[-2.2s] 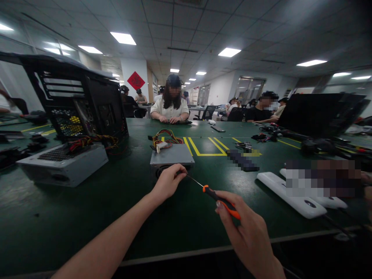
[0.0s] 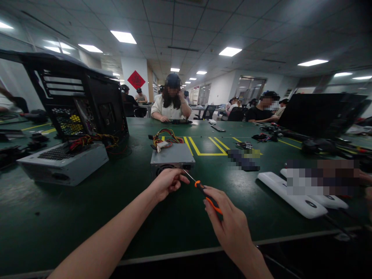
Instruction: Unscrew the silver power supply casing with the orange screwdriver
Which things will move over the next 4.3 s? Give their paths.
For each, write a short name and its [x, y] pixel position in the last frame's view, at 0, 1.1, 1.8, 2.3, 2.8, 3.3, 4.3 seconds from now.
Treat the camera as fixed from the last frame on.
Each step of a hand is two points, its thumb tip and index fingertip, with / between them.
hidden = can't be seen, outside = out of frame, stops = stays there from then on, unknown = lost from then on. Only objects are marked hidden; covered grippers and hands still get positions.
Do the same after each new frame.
orange and black screwdriver: [205, 191] [203, 190] [195, 191] [193, 192] [191, 194] [190, 197] [187, 197]
left hand: [183, 170]/[188, 172] [184, 172]/[189, 172] [185, 176]/[189, 175] [188, 187]/[191, 188] [177, 168]/[181, 168] [176, 166]/[182, 163] [177, 168]/[183, 161]
right hand: [209, 203]/[203, 192] [209, 204]/[202, 194] [200, 207]/[193, 194] [196, 211]/[188, 198] [190, 216]/[183, 206] [190, 222]/[189, 202] [186, 227]/[185, 208]

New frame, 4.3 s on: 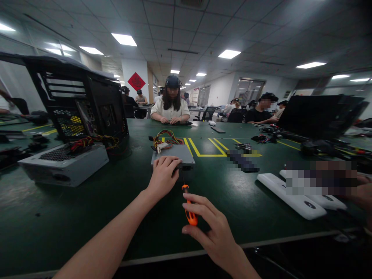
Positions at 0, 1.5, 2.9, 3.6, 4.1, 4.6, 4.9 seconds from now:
orange and black screwdriver: [187, 198] [195, 193] [196, 192] [191, 195] stops
right hand: [186, 227]/[185, 209] [197, 208]/[193, 196] [199, 208]/[194, 195] [197, 211]/[189, 198] [195, 210]/[189, 201] [195, 210]/[192, 200] [196, 209]/[192, 199]

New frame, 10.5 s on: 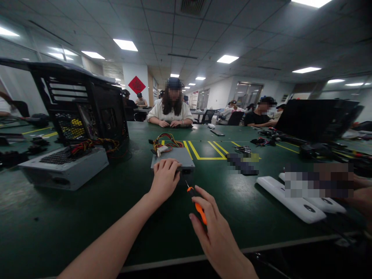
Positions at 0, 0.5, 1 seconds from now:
orange and black screwdriver: [194, 198] [196, 197] [199, 192]
right hand: [196, 212]/[192, 199] [201, 206]/[197, 195] [194, 194]/[192, 190]

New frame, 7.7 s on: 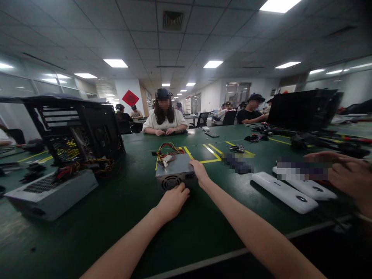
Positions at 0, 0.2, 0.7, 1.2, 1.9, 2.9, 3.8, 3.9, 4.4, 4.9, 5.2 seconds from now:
orange and black screwdriver: hidden hidden hidden [200, 176] [198, 210] [200, 210] [199, 208] [198, 208] [194, 205] [191, 202] [189, 200]
left hand: [189, 197]/[190, 196] [185, 192]/[189, 191] [176, 192]/[180, 193] [177, 199]/[180, 199] [174, 195]/[175, 195] [177, 179]/[179, 182] [178, 180]/[179, 183] [178, 180]/[179, 183] [179, 179]/[180, 182] [178, 182]/[182, 180] [177, 182]/[181, 179]

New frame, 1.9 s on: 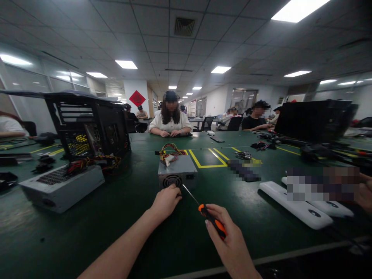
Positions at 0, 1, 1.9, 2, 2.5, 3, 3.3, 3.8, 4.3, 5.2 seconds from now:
orange and black screwdriver: [207, 215] [209, 215] [207, 213] [207, 212] [203, 210] [200, 206] [198, 204] [197, 203] [195, 201] [194, 194]
left hand: [181, 197]/[181, 198] [185, 181]/[187, 185] [186, 182]/[187, 185] [186, 182]/[187, 186] [186, 182]/[188, 185] [185, 184]/[189, 182] [184, 184]/[188, 181] [185, 184]/[188, 181] [183, 185]/[185, 180] [177, 181]/[181, 172]
right hand: [209, 221]/[206, 208] [211, 223]/[206, 211] [211, 221]/[207, 209] [210, 220]/[206, 208] [206, 220]/[199, 208] [204, 217]/[197, 203] [201, 214]/[195, 199] [201, 213]/[194, 199] [198, 209]/[191, 199] [192, 210]/[191, 207]

